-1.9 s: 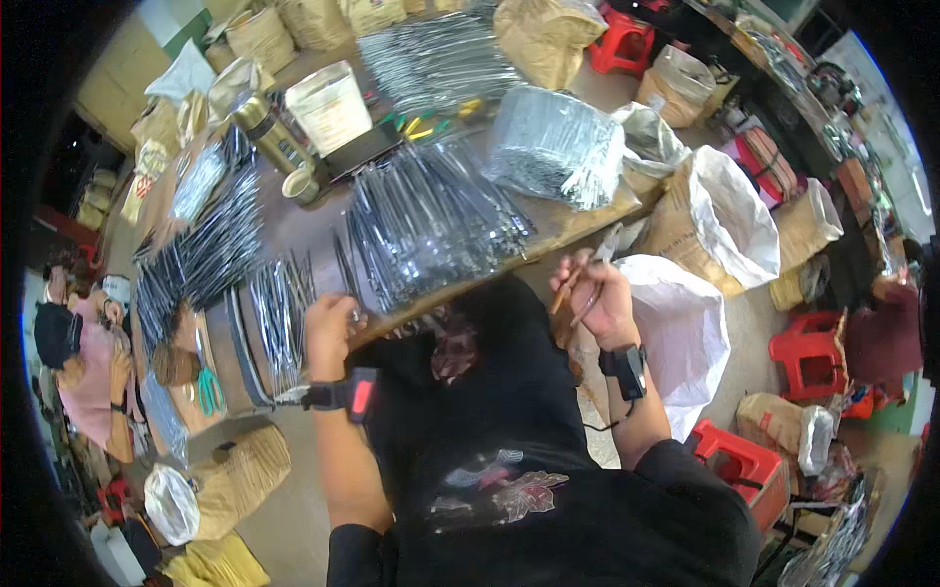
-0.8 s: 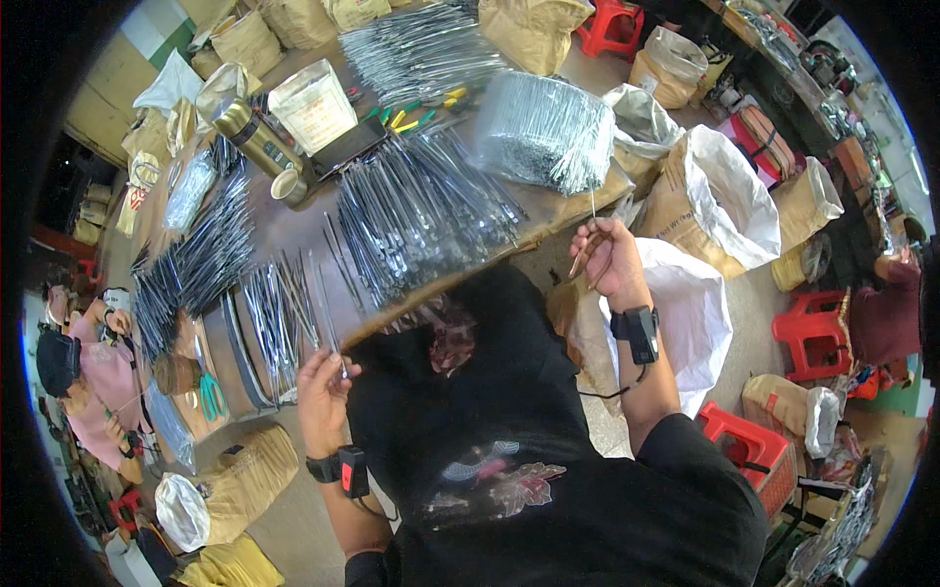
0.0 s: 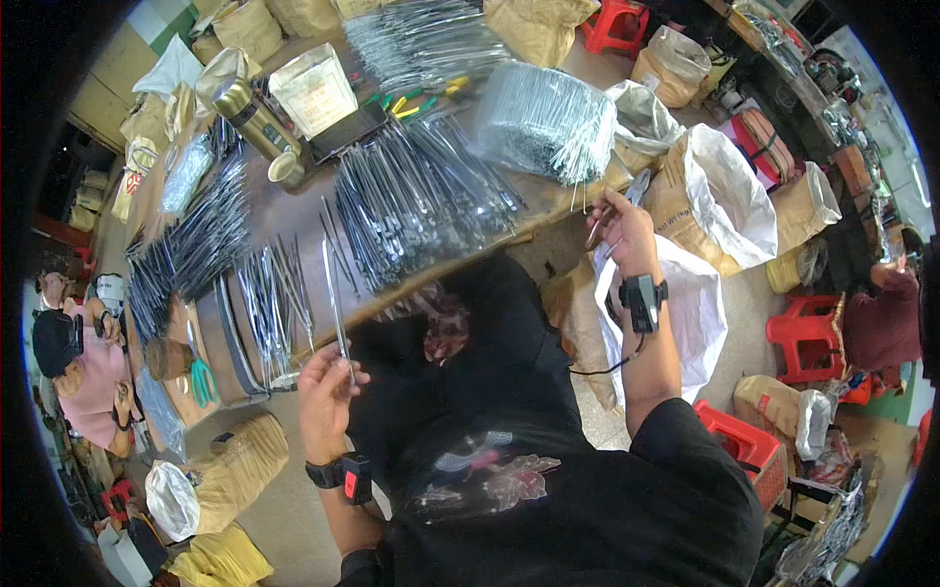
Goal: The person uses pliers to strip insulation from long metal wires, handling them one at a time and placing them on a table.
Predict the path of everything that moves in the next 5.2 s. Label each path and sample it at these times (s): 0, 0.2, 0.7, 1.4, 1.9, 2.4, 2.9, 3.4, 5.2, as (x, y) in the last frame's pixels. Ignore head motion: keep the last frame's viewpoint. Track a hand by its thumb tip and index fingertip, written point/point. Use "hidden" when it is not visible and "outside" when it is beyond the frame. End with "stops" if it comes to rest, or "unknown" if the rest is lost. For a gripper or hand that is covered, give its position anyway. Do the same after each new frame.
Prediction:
orange-handled pliers: (614, 213) (605, 211) (609, 204) (467, 289) (476, 254) (471, 278) (443, 297) (483, 305) (509, 277)
long flat metal strip: (335, 301) (336, 298) (343, 296) (342, 304) (327, 311) (367, 299) (393, 317) (396, 343) (293, 290)
thin metal wire: (585, 203) (582, 204) (584, 191) (428, 329) (423, 293) (431, 314) (421, 331) (416, 306) (308, 324)
left hand: (341, 357)/(342, 343) (343, 359)/(343, 342) (358, 365)/(359, 346) (407, 366)/(393, 353) (390, 357)/(380, 344) (419, 374)/(418, 352) (398, 352)/(410, 350) (401, 342)/(398, 333) (291, 330)/(283, 328)
right hand: (612, 184)/(603, 192) (594, 188)/(585, 192) (600, 180)/(592, 179) (433, 308)/(439, 300) (434, 257)/(435, 245) (438, 285)/(436, 278) (415, 318)/(420, 307) (490, 268)/(458, 286) (512, 300)/(474, 265)

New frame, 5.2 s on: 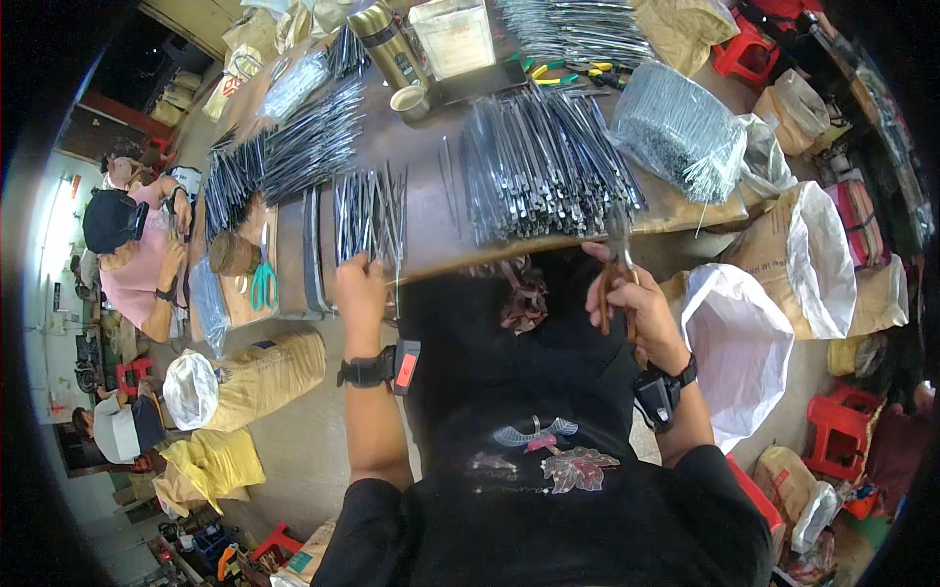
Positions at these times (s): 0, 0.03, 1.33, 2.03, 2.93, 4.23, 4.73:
orange-handled pliers: (618, 271) (624, 273) (716, 239) (683, 251) (597, 281) (578, 269) (620, 303)
long flat metal strip: hidden hidden (416, 201) (466, 228) (454, 228) (499, 282) (588, 344)
thin metal wire: hidden hidden (720, 206) (658, 247) (579, 283) (547, 273) (548, 268)
left hand: (378, 258)/(369, 254) (378, 259)/(369, 253) (410, 228)/(410, 218) (465, 286)/(466, 264) (515, 314)/(508, 293) (511, 298)/(523, 300) (517, 300)/(522, 286)
right hand: (616, 295)/(587, 249) (623, 296)/(593, 252) (726, 212)/(718, 205) (660, 239)/(660, 231) (550, 291)/(557, 283) (542, 275)/(543, 264) (629, 297)/(595, 285)

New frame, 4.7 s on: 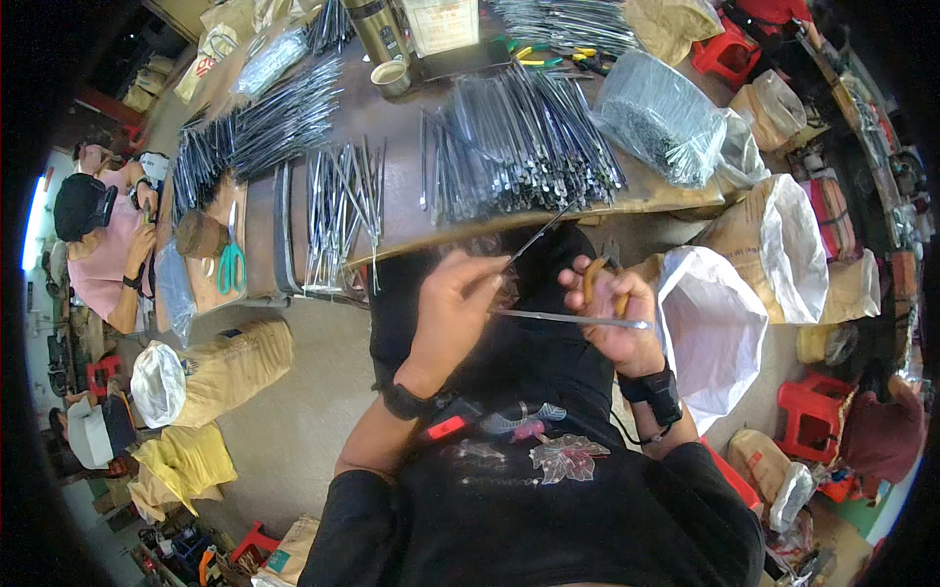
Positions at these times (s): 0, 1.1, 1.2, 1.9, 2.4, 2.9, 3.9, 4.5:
orange-handled pliers: (604, 279) (548, 256) (540, 251) (600, 243) (694, 244) (698, 191) (676, 208) (593, 236)
long flat metal strip: (573, 318) (523, 257) (522, 210) (384, 176) hidden hidden hidden hidden
long flat metal strip: hidden hidden hidden hidden (415, 164) (417, 170) (455, 206) (443, 192)
thin metal wire: (532, 242) (504, 245) (505, 216) (383, 189) hidden hidden hidden hidden
thin metal wire: hidden hidden hidden hidden hidden hidden (663, 197) (556, 241)
left hand: (500, 275)/(505, 260) (479, 266)/(477, 239) (464, 262)/(458, 242) (407, 202)/(401, 195) (408, 197)/(408, 195) (415, 215)/(418, 207) (449, 265)/(450, 247) (492, 283)/(488, 260)
right hand: (613, 272)/(578, 261) (559, 285)/(546, 269) (549, 278)/(533, 257) (602, 268)/(569, 248) (701, 242)/(688, 223) (687, 174)/(683, 180) (668, 189)/(664, 190) (554, 235)/(562, 232)

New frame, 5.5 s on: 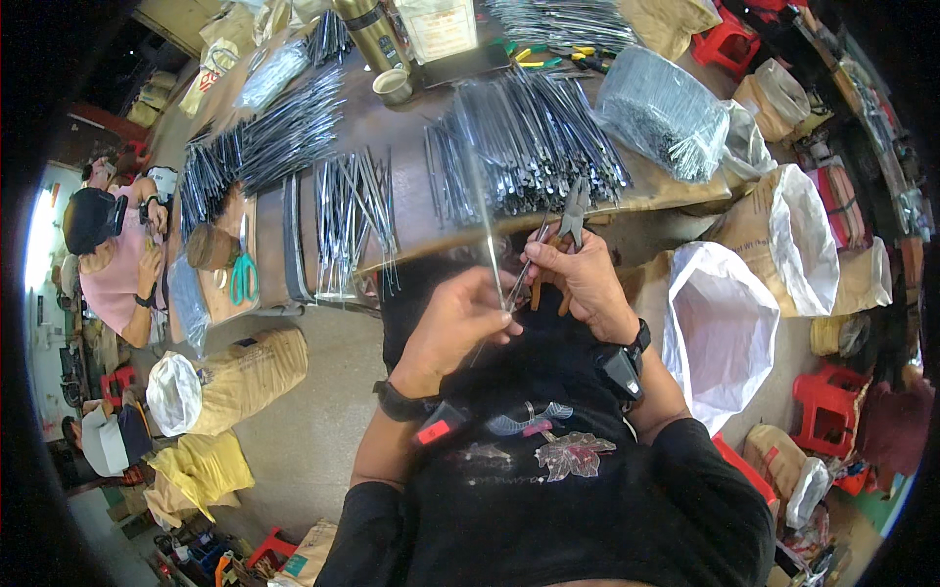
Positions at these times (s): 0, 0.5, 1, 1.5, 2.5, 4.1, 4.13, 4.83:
orange-handled pliers: (567, 235) (561, 240) (571, 284) (544, 274) (600, 232) (684, 143) (675, 137) (705, 215)
long flat metal strip: (482, 205) (482, 252) (574, 315) (571, 296) (383, 189) hidden hidden hidden
long flat metal strip: hidden hidden hidden hidden hidden (407, 180) (407, 179) (392, 193)
thin metal wire: (529, 261) (527, 251) (527, 247) (527, 238) (380, 202) hidden hidden hidden
left hand: (511, 308)/(515, 286) (503, 275)/(499, 271) (498, 274)/(501, 259) (493, 272)/(499, 258) (387, 227)/(383, 209) (404, 220)/(404, 215) (404, 220)/(403, 215) (394, 247)/(396, 235)
right hand: (531, 244)/(534, 239) (526, 252)/(528, 249) (564, 326)/(539, 289) (568, 301)/(556, 281) (597, 251)/(569, 226) (676, 153)/(691, 152) (670, 150)/(688, 147) (708, 189)/(699, 182)

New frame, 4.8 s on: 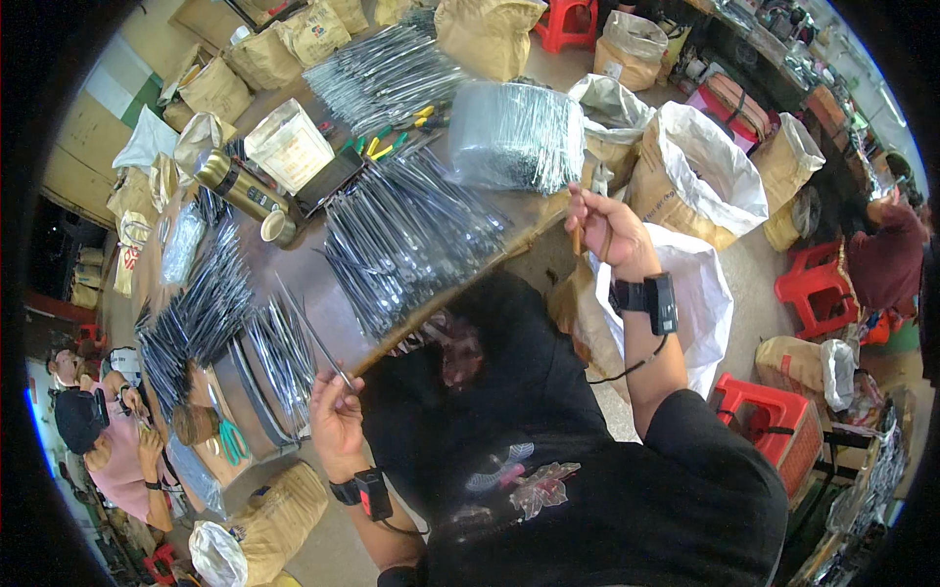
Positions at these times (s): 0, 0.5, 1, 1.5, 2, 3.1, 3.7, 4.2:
orange-handled pliers: (592, 213) (565, 191) (507, 234) (463, 291) (474, 298) (462, 293) (464, 306) (512, 324)
long flat metal strip: (313, 330) (338, 317) (346, 322) (349, 325) (339, 342) (387, 326) (444, 367) (491, 399)
thin metal wire: hidden (549, 165) (482, 247) (440, 318) (456, 315) (443, 332) (445, 321) (426, 336)
left hand: (334, 375)/(332, 364) (359, 374)/(357, 364) (374, 385)/(366, 365) (415, 383)/(401, 364) (423, 380)/(406, 359) (448, 386)/(443, 363) (435, 358)/(428, 356) (413, 373)/(408, 357)
right hand: (583, 188)/(573, 186) (556, 161)/(547, 159) (482, 231)/(479, 226) (435, 315)/(439, 299) (445, 323)/(448, 309) (441, 314)/(436, 301) (444, 325)/(441, 317) (520, 344)/(490, 328)

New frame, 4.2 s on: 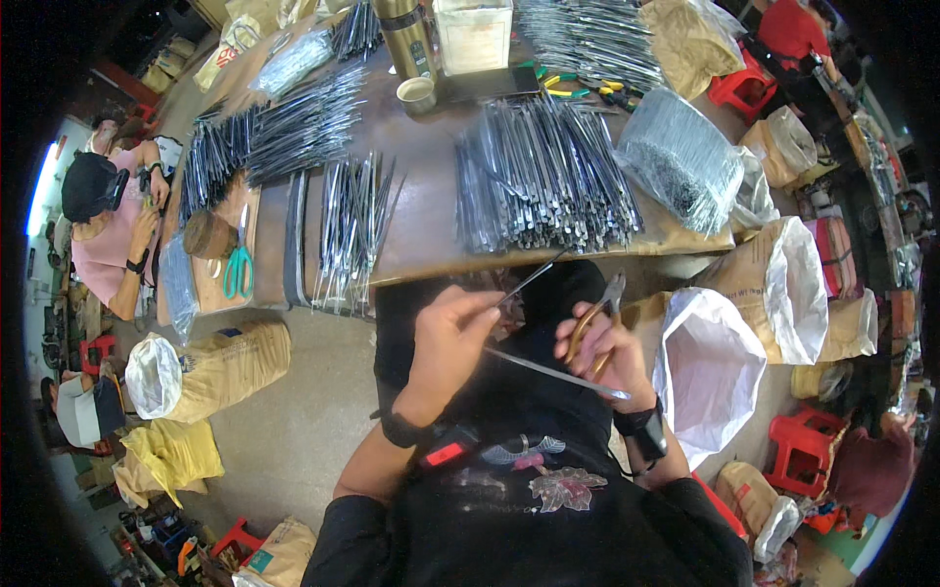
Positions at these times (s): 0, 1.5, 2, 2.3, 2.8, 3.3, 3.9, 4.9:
orange-handled pliers: (602, 316) (542, 297) (539, 283) (579, 287) (515, 296) (591, 307) (561, 328) (558, 335)
long flat metal strip: (555, 373) (530, 315) (389, 229) (378, 214) hidden hidden hidden hidden
thin metal wire: (529, 279) (517, 270) (386, 241) (375, 223) hidden hidden hidden hidden
left hand: (495, 307)/(498, 288) (493, 307)/(492, 280) (404, 261)/(393, 251) (362, 248)/(350, 250) (523, 315)/(535, 308) (451, 322)/(462, 330) (437, 312)/(451, 317) (406, 311)/(431, 308)
right hand: (600, 337)/(578, 306) (554, 322)/(549, 303) (546, 318)/(525, 302) (581, 315)/(552, 301) (535, 335)/(524, 338) (603, 323)/(580, 322) (570, 331)/(552, 323) (562, 338)/(547, 333)

